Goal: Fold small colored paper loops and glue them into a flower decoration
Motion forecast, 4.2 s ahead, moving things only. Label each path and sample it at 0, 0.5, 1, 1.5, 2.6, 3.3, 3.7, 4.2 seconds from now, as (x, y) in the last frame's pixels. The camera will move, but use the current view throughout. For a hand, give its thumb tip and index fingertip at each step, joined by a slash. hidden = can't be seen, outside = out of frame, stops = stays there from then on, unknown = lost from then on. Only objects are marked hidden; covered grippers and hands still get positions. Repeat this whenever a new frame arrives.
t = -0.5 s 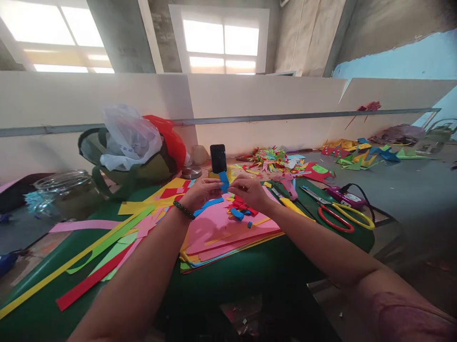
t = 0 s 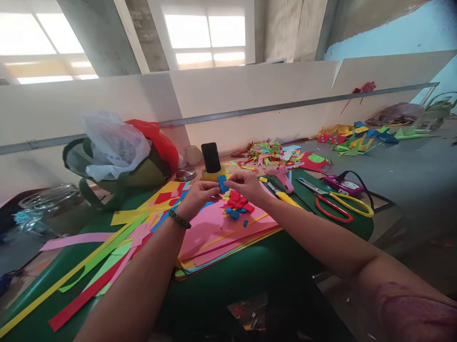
short blue paper strip: (200, 208) (200, 208) (200, 208) (200, 208) (200, 208) (200, 208) (202, 207) (207, 197)
left hand: (227, 189)/(226, 193) (230, 190)/(227, 194) (230, 193)/(229, 196) (231, 191)/(226, 192) (226, 192)/(223, 191) (204, 198)/(204, 202) (210, 206)/(208, 204) (214, 197)/(209, 199)
right hand: (221, 183)/(227, 186) (222, 183)/(229, 187) (225, 185)/(227, 174) (225, 183)/(227, 172) (233, 185)/(229, 174) (237, 179)/(233, 177) (238, 175)/(235, 171) (241, 169)/(242, 171)

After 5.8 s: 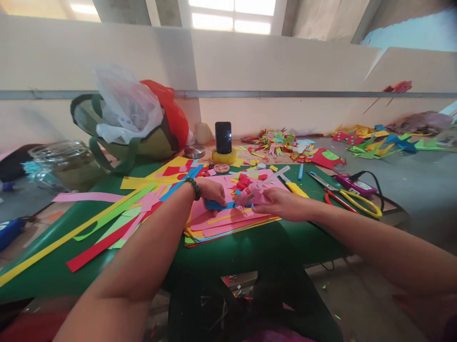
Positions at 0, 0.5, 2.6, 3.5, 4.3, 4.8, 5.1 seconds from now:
pink hot glue gun: (252, 195) (251, 194) (289, 164) (301, 165) stops
short blue paper strip: (220, 205) (220, 205) (210, 158) (220, 162) (127, 112) (178, 128) (226, 156)
left hand: (230, 212)/(220, 207) (229, 211)/(219, 208) (216, 158)/(212, 157) (223, 164)/(221, 164) (120, 104)/(121, 103) (179, 131)/(172, 134) (229, 155)/(221, 158)
right hand: (249, 209)/(264, 212) (248, 207)/(265, 208) (285, 167)/(295, 175) (222, 168)/(220, 162) (262, 169)/(258, 164) (258, 174)/(254, 169) (241, 164)/(235, 162)

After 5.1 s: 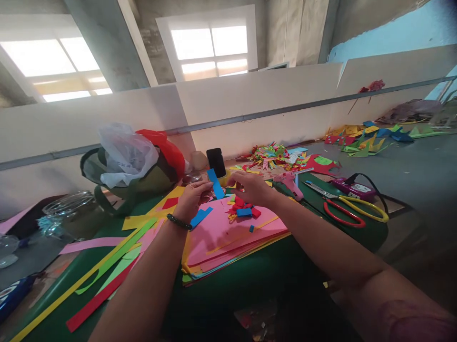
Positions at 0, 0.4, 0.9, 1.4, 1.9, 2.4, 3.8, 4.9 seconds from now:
short blue paper strip: (216, 184) (223, 184) (222, 182) (228, 183) (227, 183) (229, 184) (230, 193) (231, 195)
left hand: (217, 183)/(212, 187) (222, 182)/(218, 186) (225, 183)/(222, 186) (232, 184)/(229, 187) (232, 184)/(226, 188) (232, 187)/(229, 190) (230, 196)/(231, 199) (230, 191)/(230, 196)
right hand: (233, 188)/(227, 186) (224, 190)/(225, 192) (226, 189)/(229, 194) (228, 184)/(235, 188) (227, 186)/(232, 189) (226, 186)/(233, 188) (230, 190)/(232, 193) (230, 189)/(238, 193)

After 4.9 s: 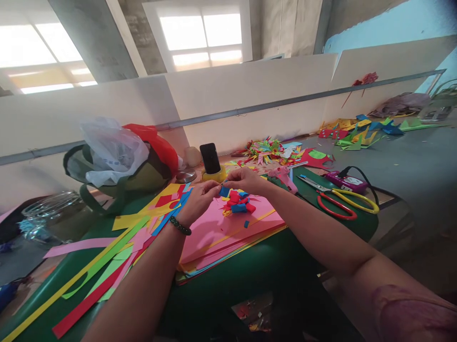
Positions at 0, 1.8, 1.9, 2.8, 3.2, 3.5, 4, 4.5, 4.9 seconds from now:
short blue paper strip: (225, 191) (252, 146) (241, 164) hidden hidden hidden hidden hidden hidden
short blue paper strip: hidden hidden hidden hidden (186, 192) (195, 184) (210, 186) (204, 184) (210, 175)
short blue paper strip: (195, 214) (195, 214) (195, 214) (192, 218) (186, 203) (198, 198) (216, 201) (219, 218) (219, 218)
left hand: (224, 187)/(224, 193) (142, 163)/(137, 174) (157, 171)/(150, 177) (195, 215)/(191, 209) (193, 186)/(189, 191) (201, 176)/(198, 180) (210, 175)/(209, 182) (201, 175)/(200, 177) (215, 179)/(211, 180)
right hand: (223, 185)/(231, 189) (250, 148)/(256, 155) (240, 164)/(249, 168) (239, 176)/(244, 180) (233, 173)/(236, 176) (217, 182)/(219, 177) (216, 195)/(212, 187) (214, 193)/(205, 187) (212, 197)/(205, 194)

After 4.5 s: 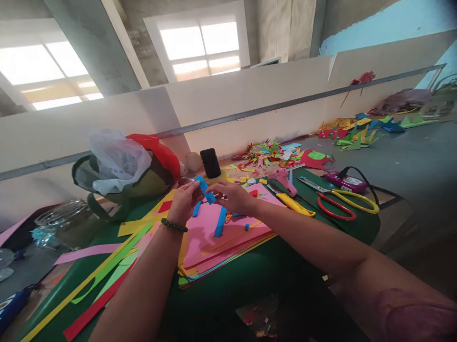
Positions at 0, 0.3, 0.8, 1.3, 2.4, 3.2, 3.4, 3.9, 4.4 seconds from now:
pink hot glue gun: (281, 177) (281, 177) (286, 178) (284, 173) hidden (247, 215) (244, 212) (269, 168) (276, 174)
short blue paper strip: (205, 189) (210, 180) (231, 232) (230, 233) (229, 233) (229, 234) (229, 234) (221, 230) (202, 183)
left hand: (202, 180)/(201, 182) (215, 183)/(211, 185) (236, 235)/(228, 232) (230, 234)/(223, 226) (230, 238)/(224, 233) (229, 236)/(224, 229) (229, 237)/(224, 230) (226, 233)/(218, 229) (204, 188)/(198, 187)
right hand: (215, 198)/(206, 192) (213, 201)/(206, 199) (282, 182)/(296, 185) (277, 185)/(293, 188) unknown

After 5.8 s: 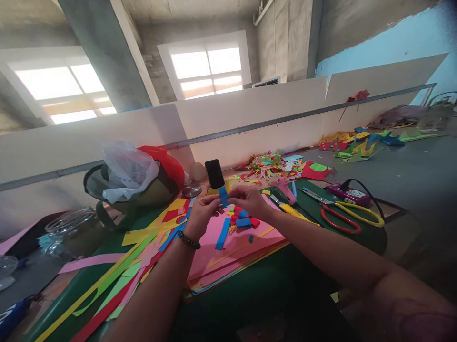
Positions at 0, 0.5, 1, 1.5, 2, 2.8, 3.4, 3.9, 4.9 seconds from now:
pink hot glue gun: (283, 188) (283, 188) (283, 188) (283, 188) (283, 188) (283, 188) (283, 188) (286, 187) (245, 230)
short blue paper strip: (224, 196) (228, 197) (229, 198) (232, 206) (235, 197) hidden hidden hidden hidden
short blue paper strip: (223, 234) (223, 234) (223, 234) (223, 234) (223, 234) (219, 231) (212, 202) (222, 222) (224, 248)
left hand: (227, 198)/(225, 201) (231, 201)/(231, 203) (231, 201)/(232, 203) (231, 207)/(235, 208) (233, 200)/(231, 201) (224, 232)/(216, 228) (217, 199)/(209, 200) (230, 226)/(226, 225) (232, 253)/(223, 245)
right hand: (225, 201)/(228, 198) (227, 198)/(237, 188) (228, 198)/(238, 190) (229, 201)/(232, 189) (232, 191)/(235, 183) (243, 179)/(244, 181) (232, 203)/(223, 200) (275, 198)/(287, 199) (248, 241)/(272, 240)

